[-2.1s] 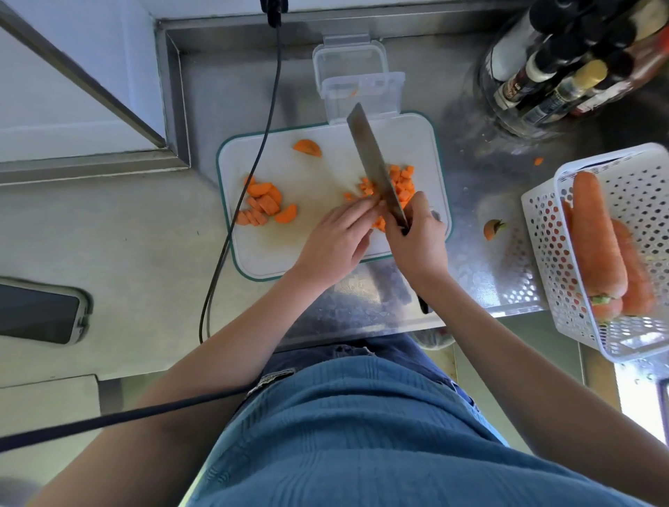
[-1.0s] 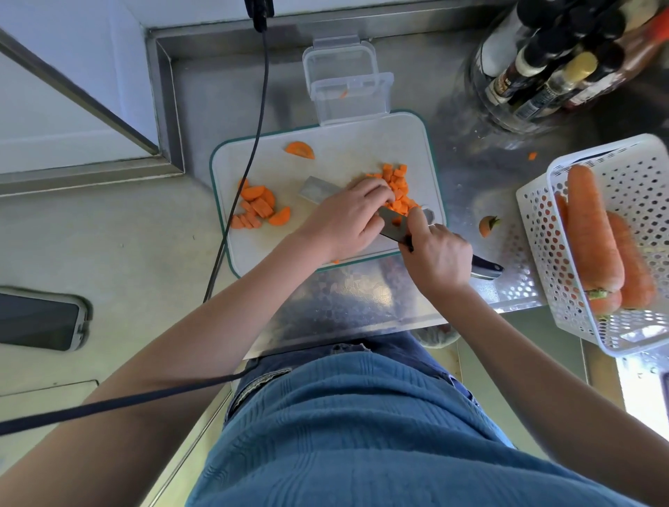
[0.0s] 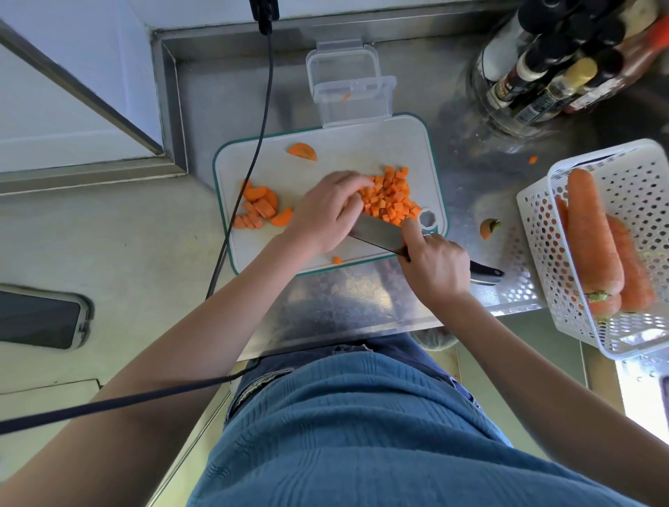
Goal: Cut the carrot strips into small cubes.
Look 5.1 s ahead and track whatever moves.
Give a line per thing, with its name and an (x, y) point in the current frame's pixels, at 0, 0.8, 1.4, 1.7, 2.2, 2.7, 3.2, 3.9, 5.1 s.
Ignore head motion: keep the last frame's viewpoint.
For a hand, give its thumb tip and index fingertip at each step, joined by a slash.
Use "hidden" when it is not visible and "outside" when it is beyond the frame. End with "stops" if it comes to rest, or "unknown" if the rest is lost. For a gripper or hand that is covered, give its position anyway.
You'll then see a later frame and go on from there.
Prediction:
kitchen cleaver with black handle: (383, 235) (378, 208) (405, 189) (394, 195) (375, 196) (370, 196) (358, 195) (343, 195) (347, 196)
half-moon carrot slice: (302, 152) (302, 152) (302, 152) (309, 152) (320, 246) (330, 273) (320, 235) stops
half-moon carrot slice: (282, 217) (282, 217) (282, 217) (282, 217) (282, 217) (282, 217) (282, 217) (282, 217) (314, 232)
left hand: (357, 192)/(371, 187) (335, 264)/(331, 249) (342, 200)/(355, 181) (295, 165)/(300, 143) (314, 234)/(304, 236) (336, 292)/(327, 262) (309, 241)/(316, 222) (257, 213)/(269, 202) (312, 241)/(314, 223)
right hand: (416, 257)/(415, 236) (401, 229)/(397, 235) (421, 222)/(423, 233) (410, 225)/(415, 236) (394, 225)/(398, 234) (391, 223)/(394, 231) (384, 219)/(385, 227) (364, 221)/(363, 227) (369, 223)/(371, 233)

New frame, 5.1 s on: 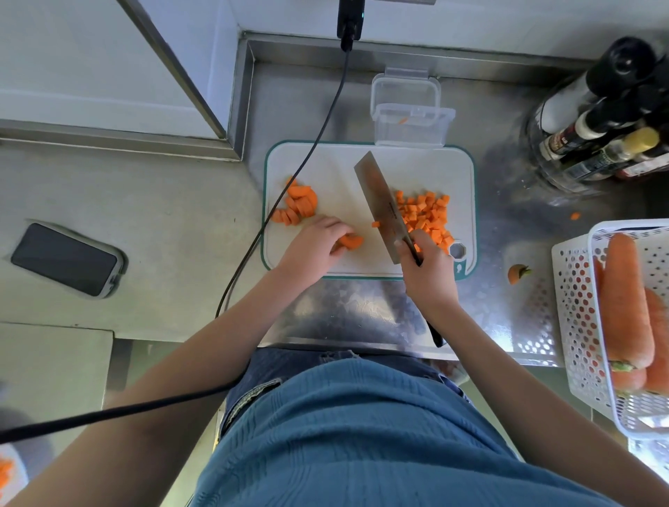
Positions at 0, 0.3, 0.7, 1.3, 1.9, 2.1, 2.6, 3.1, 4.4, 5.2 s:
kitchen cleaver with black handle: (386, 211) (388, 210) (389, 205) (388, 204) (391, 205) (389, 205) (391, 209) (387, 211) (344, 216) (383, 206)
left hand: (341, 247)/(347, 231) (328, 233)/(353, 216) (293, 192)/(282, 191) (303, 179)/(306, 175) (349, 235)/(356, 232) (351, 253)/(357, 231) (342, 246)/(349, 238) (330, 233)/(342, 213) (346, 238)/(351, 253) (339, 254)/(346, 229)
right hand: (401, 241)/(402, 252) (404, 240)/(405, 249) (404, 235)/(403, 241) (403, 234)/(402, 240) (405, 235)/(404, 242) (402, 234)/(403, 244) (404, 238)/(404, 249) (402, 246)/(402, 254) (376, 267)/(368, 252) (399, 235)/(403, 246)

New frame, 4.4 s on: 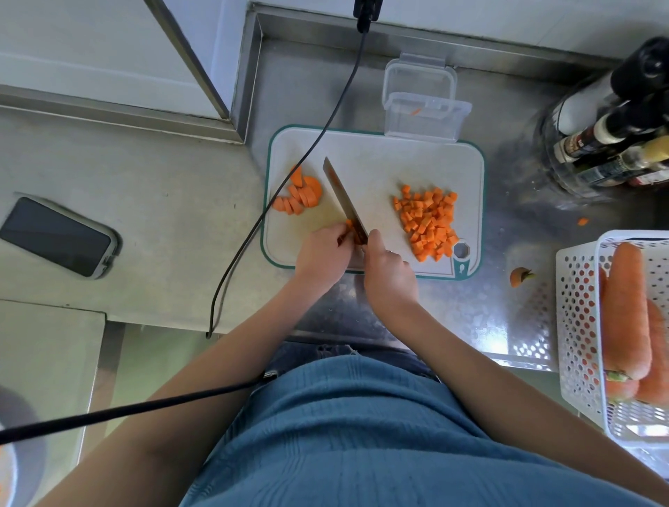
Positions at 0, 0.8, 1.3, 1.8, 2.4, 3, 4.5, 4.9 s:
kitchen cleaver with black handle: (348, 208) (390, 200) (400, 198) (378, 197) (387, 195) (365, 196) (381, 195) (353, 211)
left hand: (349, 230)/(353, 247) (340, 246)/(350, 222) (369, 243)/(365, 219) (361, 241)/(361, 223) (364, 244)/(359, 223) (358, 237)/(353, 237) (360, 244)/(351, 230) (332, 240)/(319, 238)
right hand: (377, 262)/(371, 247) (404, 231)/(408, 243) (409, 231)/(410, 239) (388, 231)/(391, 237) (400, 240)/(402, 233) (382, 237)/(386, 227) (392, 233)/(397, 231) (366, 246)/(373, 246)

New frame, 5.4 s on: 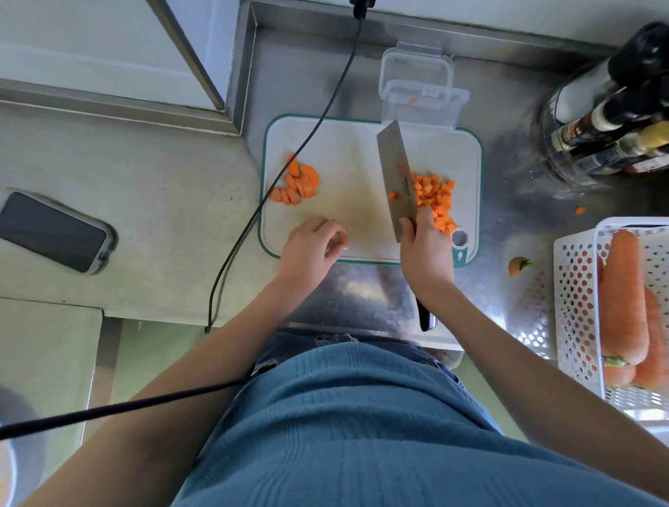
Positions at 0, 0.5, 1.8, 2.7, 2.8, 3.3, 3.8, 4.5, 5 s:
kitchen cleaver with black handle: (399, 186) (399, 196) (385, 190) (386, 196) (388, 195) (386, 196) (379, 198) (369, 185) (363, 184)
half-moon carrot slice: hidden hidden (310, 183) (341, 213) (341, 213) (341, 213) (340, 213) (358, 215) (357, 213)
half-moon carrot slice: hidden hidden (326, 174) (326, 174) (329, 176) (321, 181) (315, 183) stops
left hand: (341, 247)/(337, 238) (340, 199)/(346, 190) (315, 187)/(298, 178) (320, 199)/(322, 192) (307, 193)/(325, 174) (323, 183)/(308, 173) (338, 230)/(339, 198) (339, 214)/(339, 232) (350, 216)/(348, 234)
right hand: (408, 217)/(412, 226) (405, 230)/(407, 239) (394, 222)/(395, 228) (394, 228)/(395, 232) (396, 227)/(397, 232) (395, 227)/(396, 235) (386, 228)/(387, 236) (378, 221)/(381, 230) (374, 222)/(378, 230)

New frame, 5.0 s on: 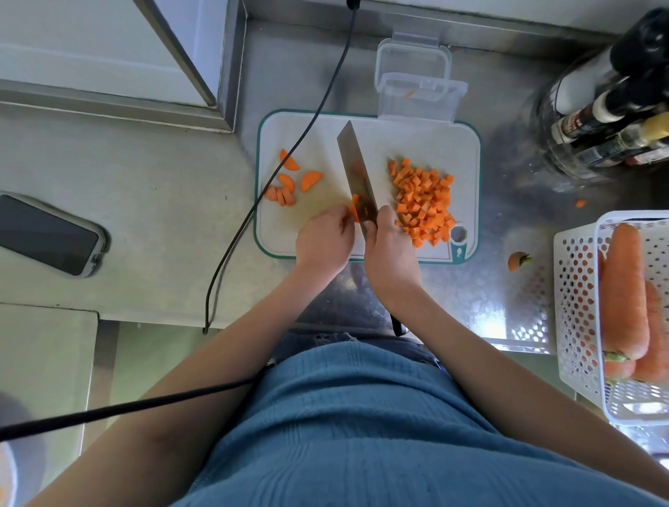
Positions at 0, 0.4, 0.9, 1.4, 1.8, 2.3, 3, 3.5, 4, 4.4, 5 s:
kitchen cleaver with black handle: (360, 181) (359, 179) (362, 182) (351, 188) (378, 184) (413, 185) (377, 181) (361, 180) (360, 177) (352, 179) (343, 185)
half-moon carrot slice: (354, 210) (359, 211) (354, 212) (353, 214) (360, 215) (369, 223) (355, 216) (351, 217) (351, 216) (351, 213) hidden
left hand: (347, 213)/(345, 232) (350, 212)/(349, 231) (345, 208)/(344, 222) (342, 212)/(346, 221) (339, 218)/(340, 221) (366, 221)/(368, 217) (353, 225)/(353, 205) (351, 226)/(350, 216) (346, 227)/(343, 210) (346, 222)/(344, 214) (315, 222)/(315, 206)
right hand: (372, 219)/(375, 227) (385, 232)/(378, 227) (374, 224)/(377, 230) (373, 236)/(370, 232) (388, 223)/(392, 229) (421, 220)/(422, 231) (383, 217)/(385, 224) (376, 223)/(380, 219) (372, 218)/(380, 213) (368, 223)/(373, 215) (356, 225)/(360, 231)

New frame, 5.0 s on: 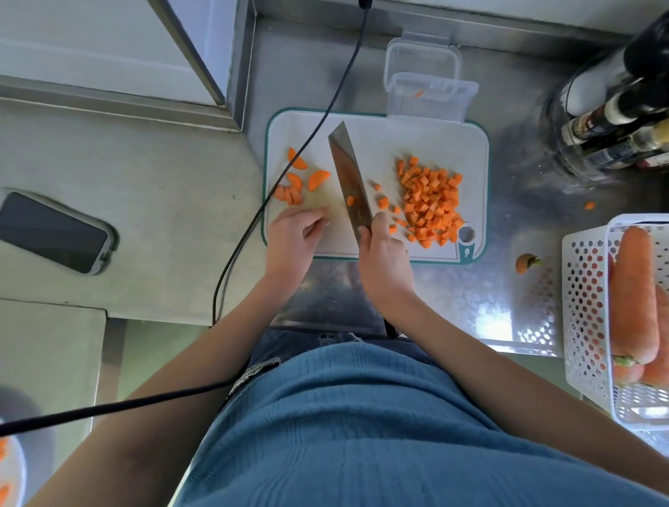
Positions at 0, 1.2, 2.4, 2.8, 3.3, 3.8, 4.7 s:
kitchen cleaver with black handle: (352, 185) (400, 191) (389, 191) stops
half-moon carrot slice: (318, 179) (340, 220) stops
half-moon carrot slice: (297, 159) (297, 159) (297, 159) (297, 159) (296, 155) (311, 155) (333, 205)
left hand: (323, 222)/(323, 206) (339, 226)/(337, 212) (287, 206)/(299, 189) (277, 202)/(300, 177) (311, 185)/(297, 149) (311, 170)/(300, 151) (333, 211)/(332, 203)
right hand: (364, 226)/(368, 232) (403, 225)/(405, 234) (394, 227)/(395, 234) stops

